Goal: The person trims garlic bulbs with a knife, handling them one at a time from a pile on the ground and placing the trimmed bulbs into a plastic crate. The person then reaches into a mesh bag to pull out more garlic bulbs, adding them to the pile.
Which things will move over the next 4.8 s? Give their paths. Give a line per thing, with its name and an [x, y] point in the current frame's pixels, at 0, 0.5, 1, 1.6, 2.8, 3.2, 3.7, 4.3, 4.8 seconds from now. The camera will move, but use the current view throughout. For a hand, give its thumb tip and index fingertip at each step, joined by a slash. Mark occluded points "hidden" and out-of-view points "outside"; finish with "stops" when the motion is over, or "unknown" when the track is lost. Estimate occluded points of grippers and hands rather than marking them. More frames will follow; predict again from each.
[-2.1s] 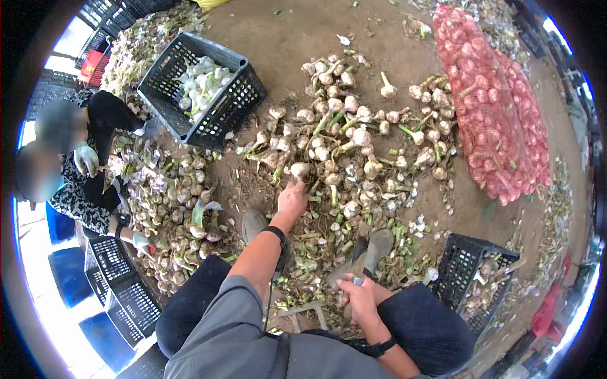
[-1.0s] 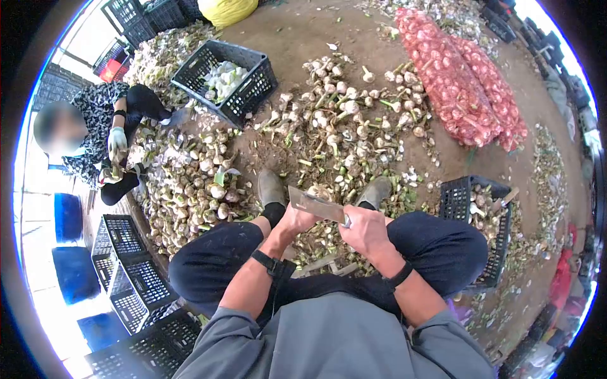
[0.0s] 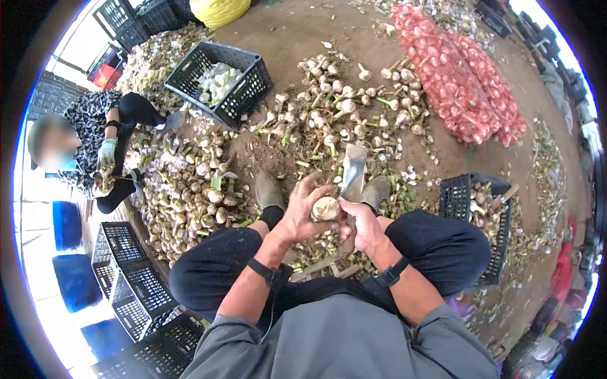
broad knife with wooden handle: [353, 180] [337, 198] [341, 199] [384, 177] [325, 196] [357, 189] [312, 206] hidden hidden
garlic bulb: [325, 208] [318, 194] [306, 189] hidden hidden hidden hidden hidden hidden
garlic bulb: hidden hidden hidden hidden [325, 189] [315, 202] [311, 194] [318, 199] [341, 234]
left hand: [336, 228]/[334, 190] [324, 197]/[321, 192] [318, 196]/[310, 186] [319, 179]/[311, 165] [333, 207]/[331, 202] [325, 222]/[326, 204] [323, 217]/[320, 203] [329, 216]/[323, 188] [341, 249]/[350, 230]
right hand: [343, 197]/[335, 208] [332, 208]/[333, 203] [342, 211]/[345, 209] [364, 181]/[368, 186] [347, 210]/[348, 209] [369, 206]/[371, 204] [335, 223]/[340, 217] [355, 216]/[360, 215] [358, 214]/[367, 211]

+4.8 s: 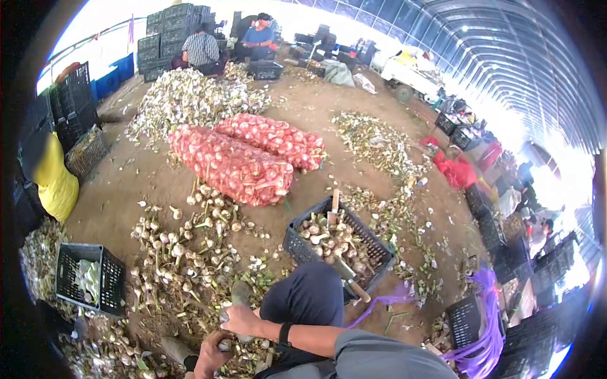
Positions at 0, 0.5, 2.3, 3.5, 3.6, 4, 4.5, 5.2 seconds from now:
broad knife with wooden handle: hidden [207, 304] hidden [218, 332] [214, 299] [208, 288] [231, 266] [150, 191]
left hand: [234, 352]/[229, 337] [240, 369]/[242, 349] [148, 360]/[142, 352] [149, 332]/[147, 333] [143, 337]/[145, 336] [135, 351]/[139, 347] [123, 333]/[126, 327] unknown
right hand: [222, 324]/[229, 317] [217, 327]/[228, 330] [230, 333]/[235, 331] [209, 347]/[217, 346] [207, 332]/[211, 330] [200, 319]/[203, 318] [236, 308]/[235, 301] [141, 226]/[150, 228]

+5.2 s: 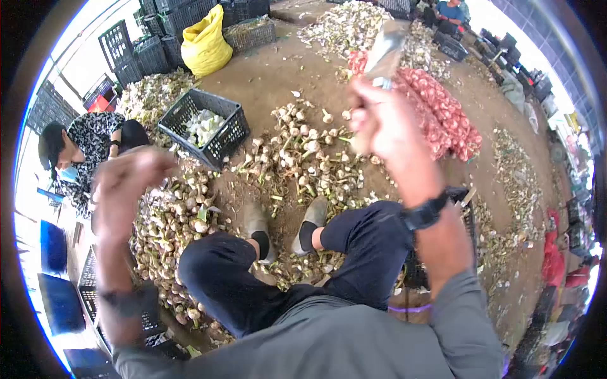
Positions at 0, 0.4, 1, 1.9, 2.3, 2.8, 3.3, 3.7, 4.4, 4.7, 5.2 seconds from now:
broad knife with wooden handle: [384, 62] [355, 119] [319, 124] [286, 160] [265, 179] [280, 170] [273, 187] [278, 157] [468, 181] [389, 138] [313, 156]
garlic bulb: hidden hidden hidden [274, 184] [263, 190] [258, 184] [250, 176] [269, 156] hidden hidden hidden
left hand: [158, 165]/[167, 170] [249, 161]/[238, 159] [241, 180]/[237, 181] [277, 188]/[277, 186] [270, 194]/[271, 192] [260, 183]/[263, 185] [247, 174]/[256, 174] [260, 153]/[275, 159] [245, 183]/[240, 183] [250, 180]/[244, 173] [258, 175]/[253, 169]
right hand: [356, 82]/[360, 89] [322, 130]/[323, 137] [301, 141]/[302, 143] [277, 171]/[279, 176] [273, 183]/[276, 182] [272, 181]/[275, 186] [264, 185]/[269, 189] [274, 173]/[276, 176] [455, 185]/[453, 190] [372, 156]/[375, 155] [301, 169]/[305, 172]

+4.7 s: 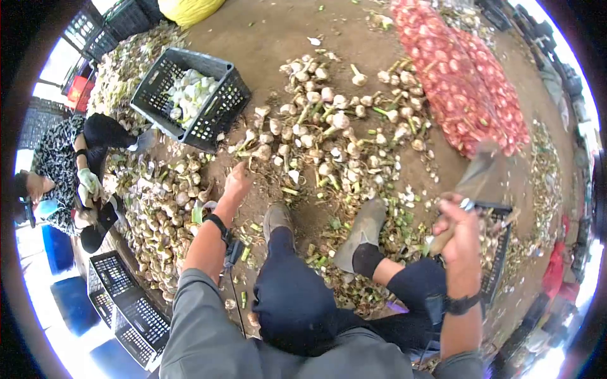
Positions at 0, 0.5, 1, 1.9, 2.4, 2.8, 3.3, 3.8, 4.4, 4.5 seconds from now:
broad knife with wooden handle: [474, 180] [349, 166] [290, 176] [269, 185] [305, 164] [303, 160] [278, 168] [312, 181] [317, 167] [315, 172]
garlic bulb: [263, 152] [263, 152] [279, 173] [277, 181] [276, 176] [272, 175] [266, 181] [178, 191] hidden hidden
left hand: [253, 174]/[245, 163] [264, 162]/[257, 153] [277, 182]/[282, 176] [284, 194]/[283, 188] [282, 189]/[283, 167] [276, 182]/[277, 161] [276, 177]/[278, 177] [193, 195]/[188, 183] [277, 147]/[260, 138] [279, 151]/[265, 143]
right hand: [444, 204]/[447, 197] [330, 189]/[334, 191] [295, 194]/[305, 194] [289, 195]/[293, 191] [295, 176]/[294, 186] [281, 180]/[287, 181] [284, 184]/[290, 180] [303, 198]/[310, 200] [309, 187]/[315, 190] [305, 183]/[312, 186]

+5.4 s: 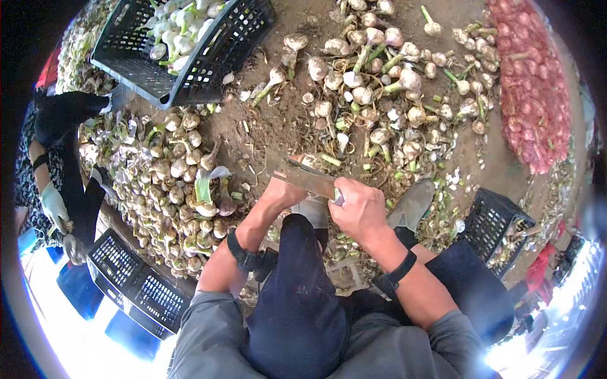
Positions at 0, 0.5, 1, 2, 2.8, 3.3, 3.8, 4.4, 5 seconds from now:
broad knife with wooden handle: [305, 177] [364, 166] [327, 173] [366, 166] [320, 159] [298, 187] [338, 184] [326, 176] [383, 177]
garlic bulb: [309, 165] [312, 173] [321, 182] hidden hidden hidden hidden hidden hidden
garlic bulb: [277, 75] [277, 75] [277, 75] [277, 75] [310, 143] [311, 171] [307, 182] [313, 188] hidden
left hand: [313, 179]/[314, 170] [328, 189]/[318, 172] [320, 201]/[330, 195] [259, 126]/[244, 108] [314, 162]/[310, 144] [314, 189]/[312, 179] [314, 196]/[310, 183] [310, 210]/[328, 198] [250, 194]/[253, 179]
right hand: [335, 199]/[339, 191] [369, 187]/[373, 184] [349, 192]/[350, 187] [362, 188]/[365, 184] [348, 184]/[352, 178] [332, 201]/[337, 196] [355, 194]/[357, 191] [345, 197]/[347, 191] [380, 196]/[384, 195]

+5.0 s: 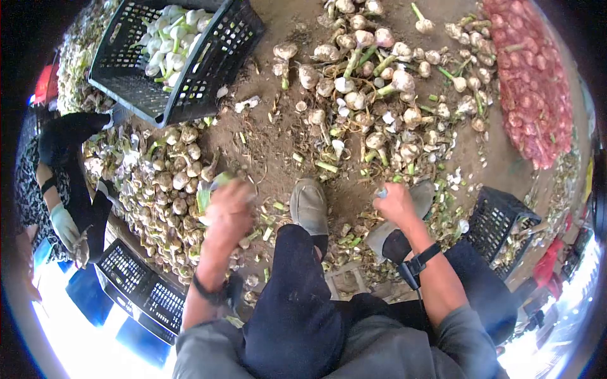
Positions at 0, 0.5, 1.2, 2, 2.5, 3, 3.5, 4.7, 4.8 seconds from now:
broad knife with wooden handle: [379, 182] [381, 166] [331, 163] [438, 183] [563, 309] [555, 304] [544, 324] hidden hidden
garlic bulb: [317, 117] [318, 116] [315, 165] [396, 241] [542, 313] hidden hidden hidden hidden
left hand: [246, 205]/[248, 191] [327, 139]/[325, 123] [319, 166]/[327, 163] [330, 253]/[322, 235] unknown
right hand: [377, 202]/[381, 200] [375, 192]/[376, 190] [350, 192]/[354, 183] [409, 245]/[406, 247] [544, 317]/[545, 310] [534, 313]/[535, 307] [523, 325]/[524, 323] unknown

